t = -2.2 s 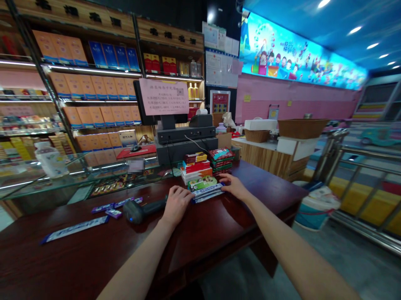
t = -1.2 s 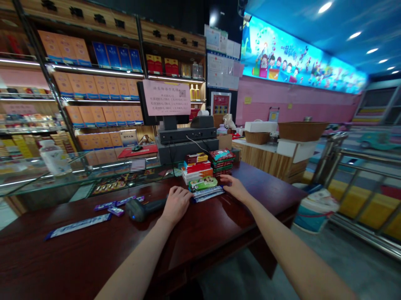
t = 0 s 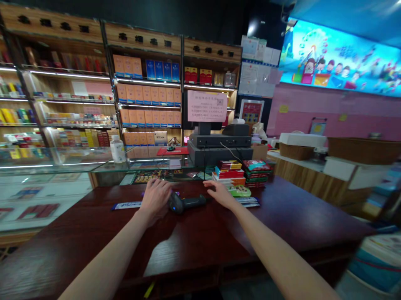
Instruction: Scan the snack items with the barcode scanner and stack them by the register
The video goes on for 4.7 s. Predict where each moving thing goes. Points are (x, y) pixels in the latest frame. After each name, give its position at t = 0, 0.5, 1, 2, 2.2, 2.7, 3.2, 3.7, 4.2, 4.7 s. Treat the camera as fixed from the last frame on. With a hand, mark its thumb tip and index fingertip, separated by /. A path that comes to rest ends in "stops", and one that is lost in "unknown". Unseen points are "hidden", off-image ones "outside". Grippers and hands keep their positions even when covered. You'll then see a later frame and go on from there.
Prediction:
long blue and white snack packet: (130, 205) (130, 205) (130, 205) (129, 206) (127, 203) (143, 192) (168, 183) (184, 181) stops
left hand: (170, 189)/(173, 188) (148, 196)/(151, 192) (128, 206)/(134, 193) (113, 210)/(121, 199) (111, 208)/(119, 197) (124, 196)/(131, 186) (153, 188)/(157, 180) (169, 182)/(171, 180) (174, 186)/(176, 177) (171, 187)/(173, 179)
right hand: (209, 191)/(202, 183) (182, 189)/(178, 182) (161, 194)/(155, 184) (148, 202)/(142, 199) (148, 200)/(140, 197) (163, 189)/(154, 183) (187, 184)/(180, 176) (199, 181)/(196, 176) stops

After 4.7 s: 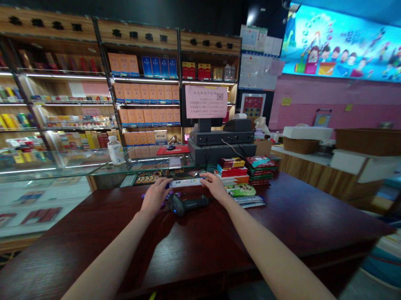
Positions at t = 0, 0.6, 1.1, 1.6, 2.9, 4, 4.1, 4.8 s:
long blue and white snack packet: (186, 182) (177, 181) (170, 184) (167, 186) (169, 184) (182, 183) (187, 183) (204, 185)
left hand: (171, 188)/(173, 180) (162, 189)/(164, 182) (154, 191)/(157, 181) (152, 192)/(154, 181) (154, 191)/(156, 180) (165, 188)/(167, 179) (169, 188)/(171, 180) (186, 188)/(189, 180)
right hand: (201, 181)/(199, 176) (200, 198)/(197, 187) (195, 210)/(185, 192) (193, 207)/(187, 187) (195, 206)/(188, 181) (204, 180)/(203, 176) (207, 177)/(206, 176) (216, 180)/(216, 181)

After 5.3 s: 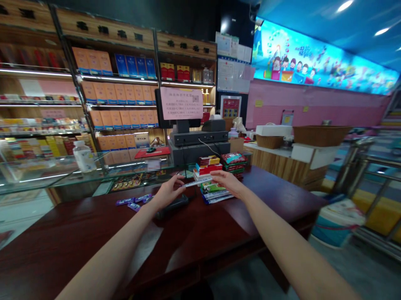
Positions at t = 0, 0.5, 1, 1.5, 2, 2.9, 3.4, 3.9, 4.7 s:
long blue and white snack packet: (199, 182) (215, 185) (222, 191) (222, 192) (222, 192) (218, 191) stops
left hand: (184, 188)/(184, 180) (202, 193)/(204, 183) (210, 198)/(210, 187) (209, 197)/(208, 188) (208, 198)/(207, 188) (178, 186)/(179, 180) (148, 190)/(149, 184) (130, 197)/(132, 190) (136, 200)/(138, 191)
right hand: (211, 178)/(210, 175) (229, 186)/(227, 181) (235, 190)/(234, 184) (234, 191)/(234, 183) (234, 192)/(234, 182) (215, 183)/(211, 179) (191, 185)/(187, 180) (171, 188)/(167, 184) (159, 188)/(155, 185)

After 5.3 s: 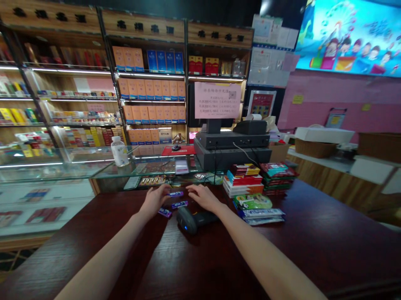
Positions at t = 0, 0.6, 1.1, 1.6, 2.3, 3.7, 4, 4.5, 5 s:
black handheld barcode scanner: (194, 220) (194, 220) (194, 220) (194, 220) (194, 220) (191, 210) (190, 210) (191, 214) (191, 220)
small purple candy packet: (175, 194) (186, 193) (187, 193) (187, 192) (186, 194) (173, 190) stops
left hand: (169, 197)/(171, 189) (179, 195)/(183, 185) (180, 194)/(183, 185) (181, 197)/(179, 186) (179, 196)/(179, 191) (164, 195)/(166, 192) (163, 195)/(165, 192) (162, 195)/(164, 192) (166, 193)/(167, 190)
right hand: (189, 194)/(185, 189) (194, 192)/(192, 190) (195, 193)/(193, 188) (195, 192)/(194, 187) (194, 194)/(193, 186) (204, 219)/(192, 198) (204, 218)/(191, 195) (204, 221)/(191, 198) (202, 228)/(191, 205)

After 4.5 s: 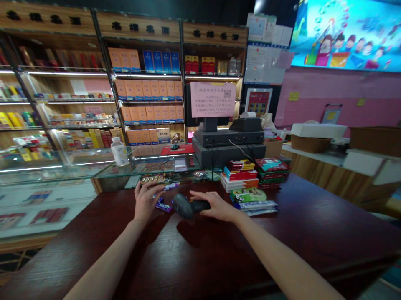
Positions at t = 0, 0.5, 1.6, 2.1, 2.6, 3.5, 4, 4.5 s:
small purple candy packet: (172, 186) (174, 185) (213, 182) (238, 186) (248, 187) (247, 186) (245, 187) (249, 184)
left hand: (162, 191)/(164, 188) (166, 189)/(167, 186) (204, 182)/(203, 183) (227, 184)/(225, 185) (238, 186)/(236, 185) (233, 184)/(236, 181) (236, 191)/(238, 182) (239, 177)/(244, 182)
right hand: (202, 213)/(189, 192) (201, 220)/(190, 199) (218, 187)/(213, 178) (236, 189)/(232, 182) (248, 190)/(242, 183) (250, 190)/(244, 184) stops

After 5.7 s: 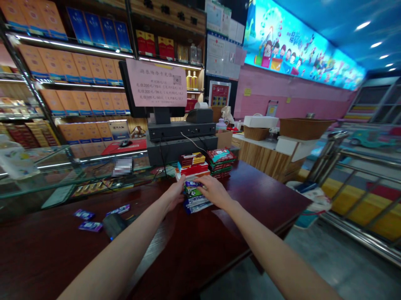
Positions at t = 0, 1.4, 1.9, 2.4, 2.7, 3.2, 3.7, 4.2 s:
small purple candy packet: (191, 183) (223, 182) stops
left hand: (184, 173)/(192, 184) (219, 184)/(219, 174) (230, 186)/(226, 173) (228, 186)/(223, 171) (217, 185)/(218, 174) (181, 184)/(186, 173) (137, 191)/(146, 181) (101, 205)/(113, 194)
right hand: (198, 188)/(193, 182) (230, 183)/(225, 180) (229, 182)/(222, 180) (230, 181)/(222, 177) (225, 178)/(216, 175) (198, 181)/(188, 178) (163, 186)/(156, 186) (139, 193)/(130, 194)

